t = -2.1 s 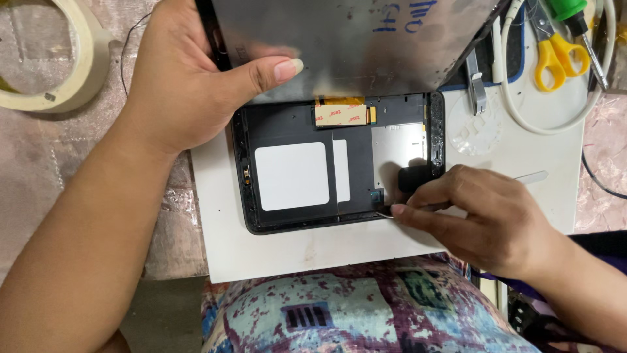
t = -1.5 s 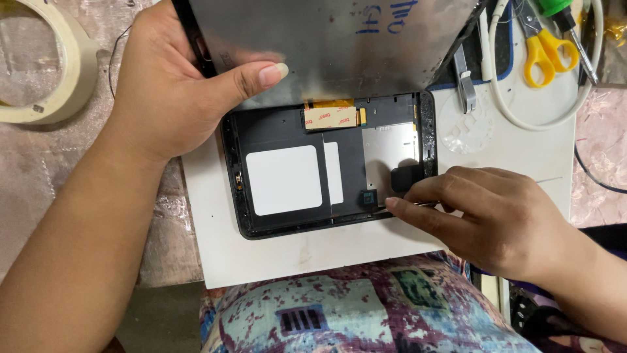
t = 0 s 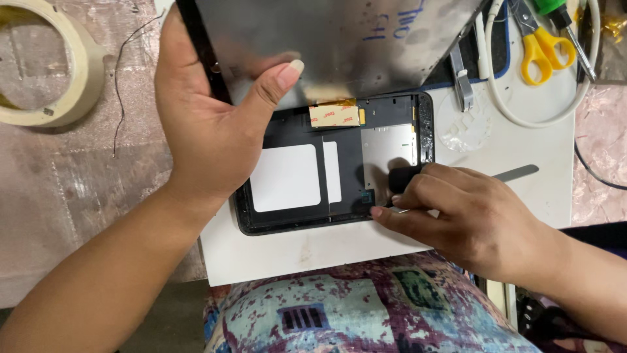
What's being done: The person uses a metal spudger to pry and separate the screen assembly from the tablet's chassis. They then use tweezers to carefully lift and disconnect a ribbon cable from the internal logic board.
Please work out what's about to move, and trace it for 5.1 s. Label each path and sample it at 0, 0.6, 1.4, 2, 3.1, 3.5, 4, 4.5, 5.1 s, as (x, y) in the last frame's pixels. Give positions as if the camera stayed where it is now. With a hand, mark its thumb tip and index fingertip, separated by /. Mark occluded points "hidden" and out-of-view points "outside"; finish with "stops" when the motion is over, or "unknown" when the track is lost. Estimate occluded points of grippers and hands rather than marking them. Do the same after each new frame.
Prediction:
tablet screen assembly with silver back: (333, 41) (333, 43) (336, 37) (316, 34) (343, 25) (346, 32) (331, 42) stops
black tablet chassis: (330, 163) (330, 163) (330, 163) (330, 163) (330, 163) (330, 163) (331, 162) (326, 169) (314, 177)
curved metal tweezers: (465, 189) (455, 199) (430, 214) (434, 224) (598, 162) (524, 198) (512, 188) (501, 193) (479, 239)
left hand: (290, 66)/(235, 8) (290, 71)/(238, 11) (279, 72)/(266, 20) (245, 42)/(258, 21) (256, 56)/outside (245, 54)/outside (276, 232)/(255, 167) (272, 243)/(270, 189) (334, 254)/(345, 237)
right hand: (401, 235)/(378, 210) (380, 217)/(383, 216) (388, 236)/(373, 213) (383, 223)/(381, 221) (545, 149)/(556, 142) (468, 195)/(477, 178) (439, 208)/(425, 188) (435, 213)/(427, 202) (442, 250)/(440, 214)

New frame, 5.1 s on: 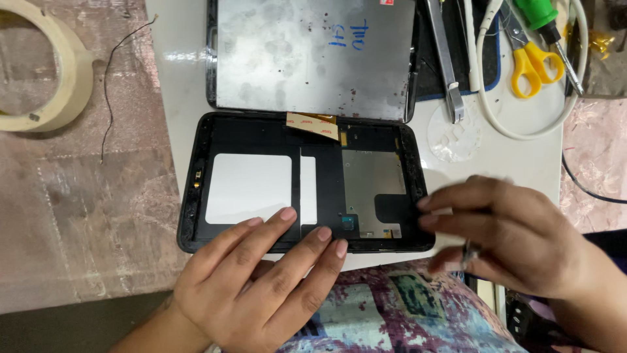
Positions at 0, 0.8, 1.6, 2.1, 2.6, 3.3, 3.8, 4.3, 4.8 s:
black tablet chassis: (307, 182) (308, 186) (317, 199) (321, 199) (322, 198) (318, 195) stops
curved metal tweezers: (472, 247) hidden hidden (492, 160) (494, 147) stops
flat metal spudger: (444, 55) (444, 55) (444, 55) (444, 55) (450, 36) (503, 192) (467, 251) (468, 252) (465, 261)
left hand: (327, 261)/(338, 244) (322, 261)/(340, 248) (342, 281)/(352, 268) (341, 278)/(359, 264) (332, 275)/(357, 261) (335, 265)/(351, 252) (339, 267)/(350, 253) (338, 264)/(351, 253) (342, 259)/(354, 250)
right hand: (437, 255)/(433, 219) (450, 272)/(441, 249) (467, 271)/(439, 230) (473, 179)/(453, 158) (444, 74)/(455, 32) (506, 226)/(482, 153) (467, 292)/(441, 256) (469, 289)/(439, 252) (467, 282)/(436, 256)

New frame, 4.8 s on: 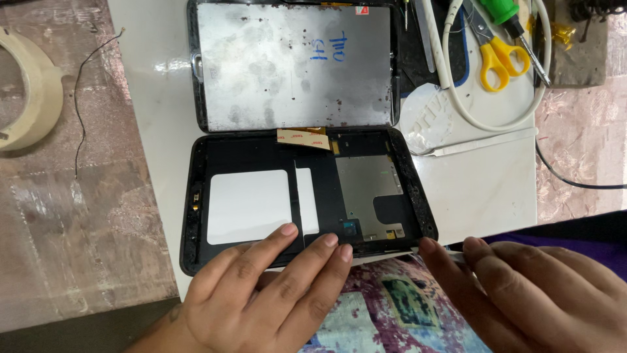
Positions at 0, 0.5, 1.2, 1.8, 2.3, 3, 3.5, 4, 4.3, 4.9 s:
flat metal spudger: (457, 257) (513, 271) (513, 258) (502, 243) (504, 276) hidden hidden hidden hidden hidden
left hand: (333, 262)/(345, 253) (330, 259)/(347, 252) (332, 267)/(343, 254) (337, 269)/(342, 253) (335, 264)/(345, 251) (330, 258)/(350, 252) (326, 258)/(348, 255) (324, 261)/(348, 255) (315, 256)/(350, 257) (320, 260)/(350, 257)
right hand: (460, 277)/(428, 253) (461, 273)/(430, 254) (444, 277)/(428, 246) (415, 279)/(393, 243) (428, 265)/(392, 248) (431, 279)/(418, 247) (489, 250)/(458, 220) (493, 260)/(453, 223) (497, 262)/(453, 224) (466, 259)/(450, 236)

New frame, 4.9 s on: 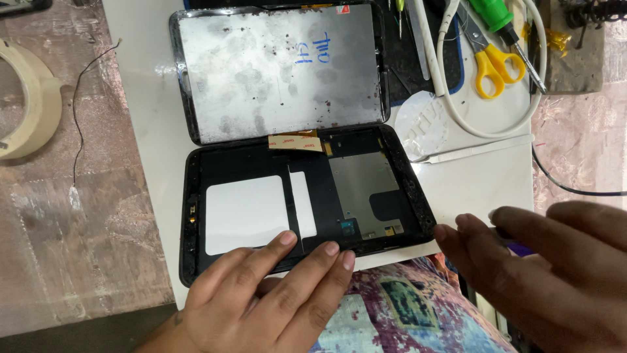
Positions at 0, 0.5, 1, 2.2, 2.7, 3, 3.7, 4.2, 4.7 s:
black tablet chassis: (305, 200) (326, 225) (323, 222) (332, 224) (333, 221) (348, 218) (356, 217) (365, 212) (369, 210)
flat metal spudger: hidden hidden (485, 249) hidden (536, 268) (550, 258) (524, 262) (507, 265) (510, 241)
left hand: (319, 267)/(348, 263) (320, 288)/(368, 283) (329, 299)/(363, 290) (331, 282)/(383, 283) (356, 303)/(374, 279) (280, 266)/(277, 217) (287, 286)/(319, 229) (313, 251)/(340, 228) (317, 246)/(342, 230)
right hand: (464, 263)/(447, 241) (472, 226)/(488, 227) (509, 298)/(482, 264) (475, 257)/(463, 238) (457, 282)/(440, 237) (471, 256)/(454, 219) (563, 236)/(592, 213) (540, 295)/(514, 246) (535, 287)/(509, 217)

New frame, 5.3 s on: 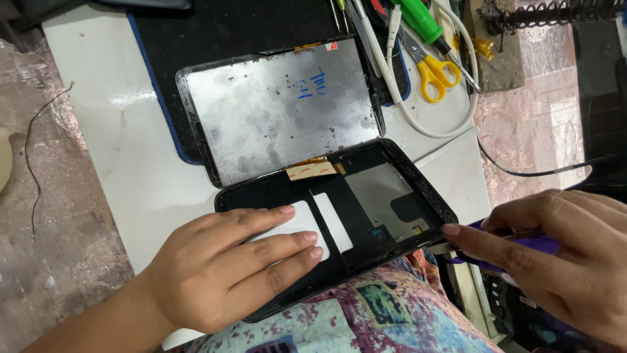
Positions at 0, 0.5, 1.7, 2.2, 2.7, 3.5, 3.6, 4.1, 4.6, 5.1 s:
black tablet chassis: (332, 224) (330, 224) (326, 225) (325, 221) (324, 218) stops
flat metal spudger: (482, 226) hidden hidden hidden (505, 251) (502, 243) (502, 231) (476, 225) (447, 219) (452, 223)
left hand: (291, 268)/(311, 250) (293, 273)/(310, 253) (292, 272)/(308, 252) (294, 268)/(310, 246) (301, 263)/(316, 244) (300, 266)/(314, 243) (300, 268)/(314, 244) (306, 269)/(316, 247) stops
right hand: (491, 267)/(453, 233) (443, 282)/(420, 248) (451, 288)/(415, 246) (434, 267)/(413, 252) (445, 249)/(417, 237) (437, 248)/(420, 237) (436, 248)/(417, 229) (438, 271)/(419, 246) (381, 278)/(370, 260) (384, 286)/(367, 265)

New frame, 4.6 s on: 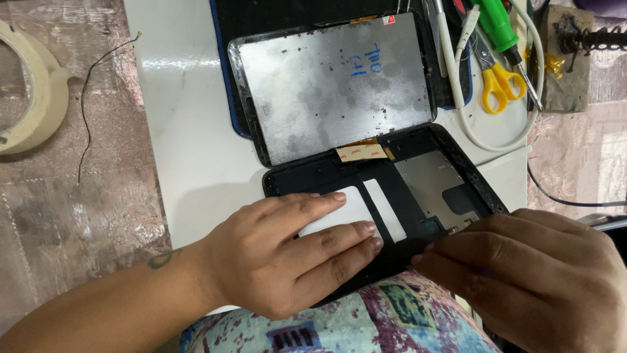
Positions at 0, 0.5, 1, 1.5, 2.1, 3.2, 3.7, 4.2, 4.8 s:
flat metal spudger: (524, 240) (522, 244) (517, 277) (509, 278) (519, 252) (503, 253) (497, 283) (484, 241) (491, 261)
left hand: (360, 263)/(374, 242) (361, 261)/(371, 240) (362, 264)/(377, 239) (361, 261)/(383, 234) (366, 262)/(385, 238) (373, 255)/(376, 226) (366, 248)/(386, 223) (368, 255)/(381, 225) (368, 255)/(381, 224)
right hand: (434, 286)/(425, 265) (429, 293)/(415, 269) (441, 279)/(414, 274) (433, 272)/(415, 267) (428, 287)/(427, 266) (415, 302)/(388, 271) (412, 282)/(393, 275) (396, 291)/(395, 270) (403, 304)/(380, 277)

